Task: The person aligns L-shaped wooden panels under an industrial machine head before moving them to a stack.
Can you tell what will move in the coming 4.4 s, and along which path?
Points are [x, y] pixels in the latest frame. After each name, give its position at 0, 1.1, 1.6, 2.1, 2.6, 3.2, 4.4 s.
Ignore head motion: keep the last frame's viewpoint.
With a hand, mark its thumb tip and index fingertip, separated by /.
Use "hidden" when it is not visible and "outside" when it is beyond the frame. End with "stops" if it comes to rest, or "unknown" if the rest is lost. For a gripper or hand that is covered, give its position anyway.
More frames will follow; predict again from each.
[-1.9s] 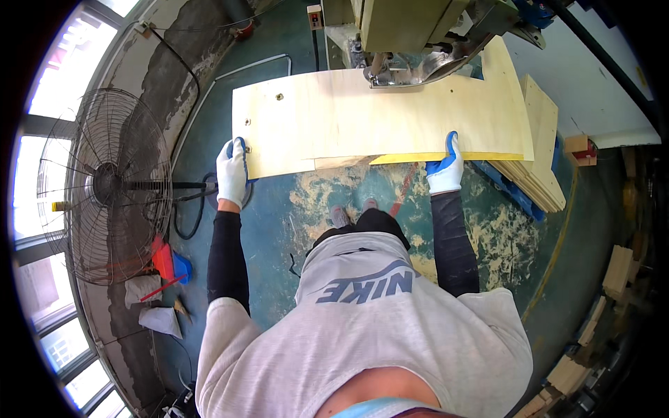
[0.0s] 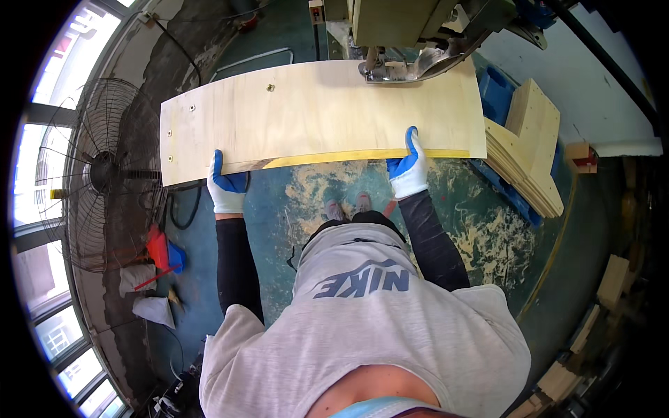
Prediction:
pale L-shaped plywood panel with yellow edge stripe: [340, 110] [345, 113] [342, 193] [326, 192] [300, 180] [297, 175] [278, 249]
left hand: [216, 153]/[223, 141] [264, 146]/[277, 137] [252, 258]/[255, 245] [231, 256]/[234, 244] [220, 245]/[222, 235] [214, 237]/[218, 224] [209, 279]/[212, 272]
right hand: [414, 133]/[407, 125] [474, 87]/[468, 86] [446, 126]/[441, 125] [429, 124]/[423, 123] [395, 104]/[390, 106] [394, 104]/[390, 107] [365, 136]/[361, 138]

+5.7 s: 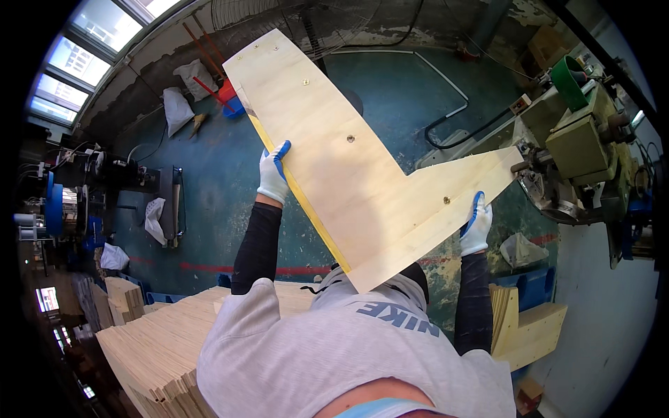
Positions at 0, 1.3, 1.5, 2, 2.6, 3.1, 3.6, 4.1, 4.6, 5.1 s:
pale L-shaped plywood panel with yellow edge stripe: [340, 172] [549, 385] [555, 393] [542, 375] [540, 361] [539, 363] [535, 363] [531, 352] stops
knotty L-shaped plywood panel: [291, 298] [291, 298] [291, 298] [291, 298] [291, 298] [291, 298] [291, 298] [291, 298] [291, 298] [303, 366]
left hand: [285, 144]/[285, 138] [535, 355]/[535, 350] [527, 374]/[530, 365] [504, 368]/[508, 357] [517, 329]/[525, 313] [499, 352]/[503, 341] [490, 369]/[493, 356] [492, 370]/[494, 361] [459, 359]/[454, 350] [285, 347]/[270, 345]
right hand: [481, 192]/[477, 187] [518, 383]/[519, 386] [513, 394]/[514, 395] [516, 379]/[516, 382] [510, 361]/[514, 368] [503, 370]/[505, 375] [503, 370]/[503, 374] [508, 368]/[510, 371] [496, 354]/[495, 351] [425, 362]/[424, 355]

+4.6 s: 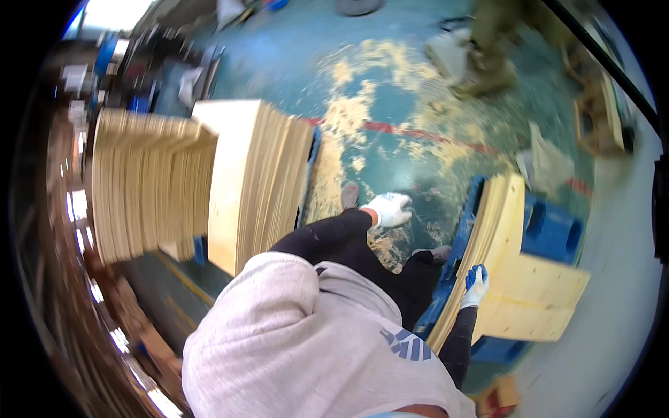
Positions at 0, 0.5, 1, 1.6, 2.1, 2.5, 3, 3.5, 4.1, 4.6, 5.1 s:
knotty L-shaped plywood panel: [232, 167] [226, 153] [250, 149] [416, 91] [473, 107] [480, 49] [374, 68] outside outside stops
left hand: [407, 215]/[406, 202] [231, 150]/[221, 150] [273, 150]/[265, 140] [396, 69]/[402, 57] [367, 72]/[371, 72] [441, 93]/[444, 88] [368, 34]/[384, 43] [286, 2]/[295, 2] outside outside outside
right hand: [478, 268]/[480, 265] [349, 182]/[354, 178] [315, 132]/[318, 136] [530, 176]/[529, 170] [448, 142]/[452, 151] [419, 101]/[429, 107] [378, 217]/[382, 212] [414, 114]/[419, 105] [366, 139]/[388, 135] [375, 155]/[391, 148] [373, 152]/[392, 146]

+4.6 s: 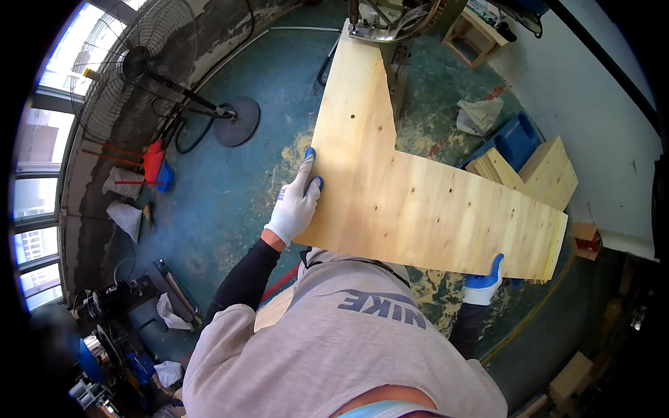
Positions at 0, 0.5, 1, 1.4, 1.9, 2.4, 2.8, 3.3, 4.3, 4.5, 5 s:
knotty L-shaped plywood panel: [410, 207] [410, 208] [412, 206] [409, 189] [413, 110] [414, 114] [403, 123] [332, 88] [342, 74] [342, 70] [307, 124]
left hand: [314, 183]/[307, 153] [317, 181]/[309, 150] [315, 182]/[308, 154] [311, 154]/[305, 129] [321, 78]/[316, 64] [321, 78]/[316, 64] [304, 104]/[297, 87] [235, 88]/[234, 77] [255, 70]/[249, 61] [248, 67]/[243, 55] [207, 158]/[195, 146]
right hand: [501, 257]/[493, 244] [505, 258]/[499, 244] [504, 258]/[497, 243] [508, 241]/[501, 225] [508, 164]/[497, 154] [507, 166]/[497, 156] [508, 165]/[497, 154] [447, 113]/[437, 106] [446, 94]/[436, 89] [458, 95]/[448, 89] [444, 112]/[431, 107]

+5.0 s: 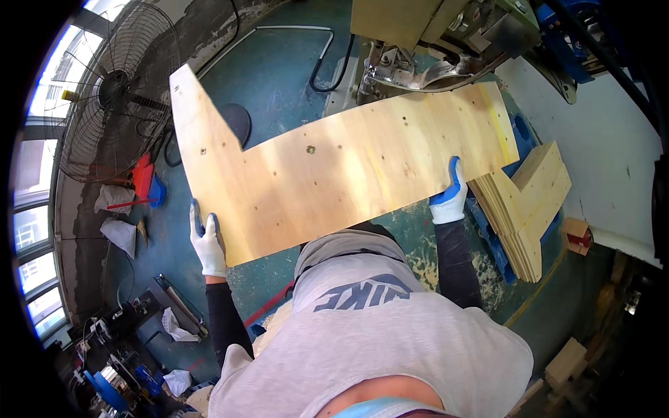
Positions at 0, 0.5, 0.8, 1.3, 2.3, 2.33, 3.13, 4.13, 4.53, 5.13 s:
knotty L-shaped plywood panel: [319, 178] [297, 151] [292, 142] [296, 139] [290, 157] [295, 158] [287, 192] [280, 189] [278, 189] [265, 214]
left hand: [210, 214]/[194, 199] [193, 202]/[179, 190] [193, 187]/[177, 174] [195, 185]/[181, 173] [188, 224]/[163, 216] [191, 229]/[166, 220] [193, 284]/[178, 276] [190, 275]/[176, 267] [184, 273]/[169, 265] [185, 308]/[171, 303]
right hand: [460, 159]/[446, 147] [438, 122]/[427, 113] [434, 112]/[429, 105] [434, 116]/[428, 108] [448, 102]/[434, 96] [452, 100]/[438, 95] [422, 121]/[412, 114] [412, 128]/[407, 122] [412, 128]/[408, 121] [399, 127]/[393, 120]

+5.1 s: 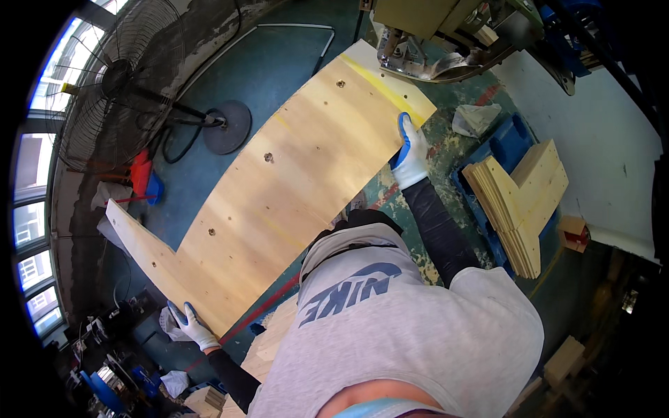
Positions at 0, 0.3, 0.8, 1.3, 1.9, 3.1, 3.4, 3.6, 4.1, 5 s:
knotty L-shaped plywood panel: [272, 204] [276, 197] [277, 191] [276, 196] [276, 191] [259, 185] [281, 211] [354, 216] [500, 229] [538, 187]
left hand: [185, 303]/[170, 299] [192, 298]/[177, 293] [190, 291]/[176, 285] [187, 295]/[172, 289] [184, 295]/[169, 289] [181, 297]/[167, 292] [164, 307]/[164, 302] [203, 287]/[204, 283] [448, 247]/[442, 249] [537, 178]/[535, 171]
right hand: [408, 119]/[401, 113] [406, 106]/[403, 102] [405, 103]/[400, 100] [393, 120]/[387, 121] [388, 129]/[385, 137] [367, 106]/[366, 115] [390, 179]/[379, 168] [448, 195]/[443, 185] [515, 234]/[517, 228] [545, 198]/[545, 199]

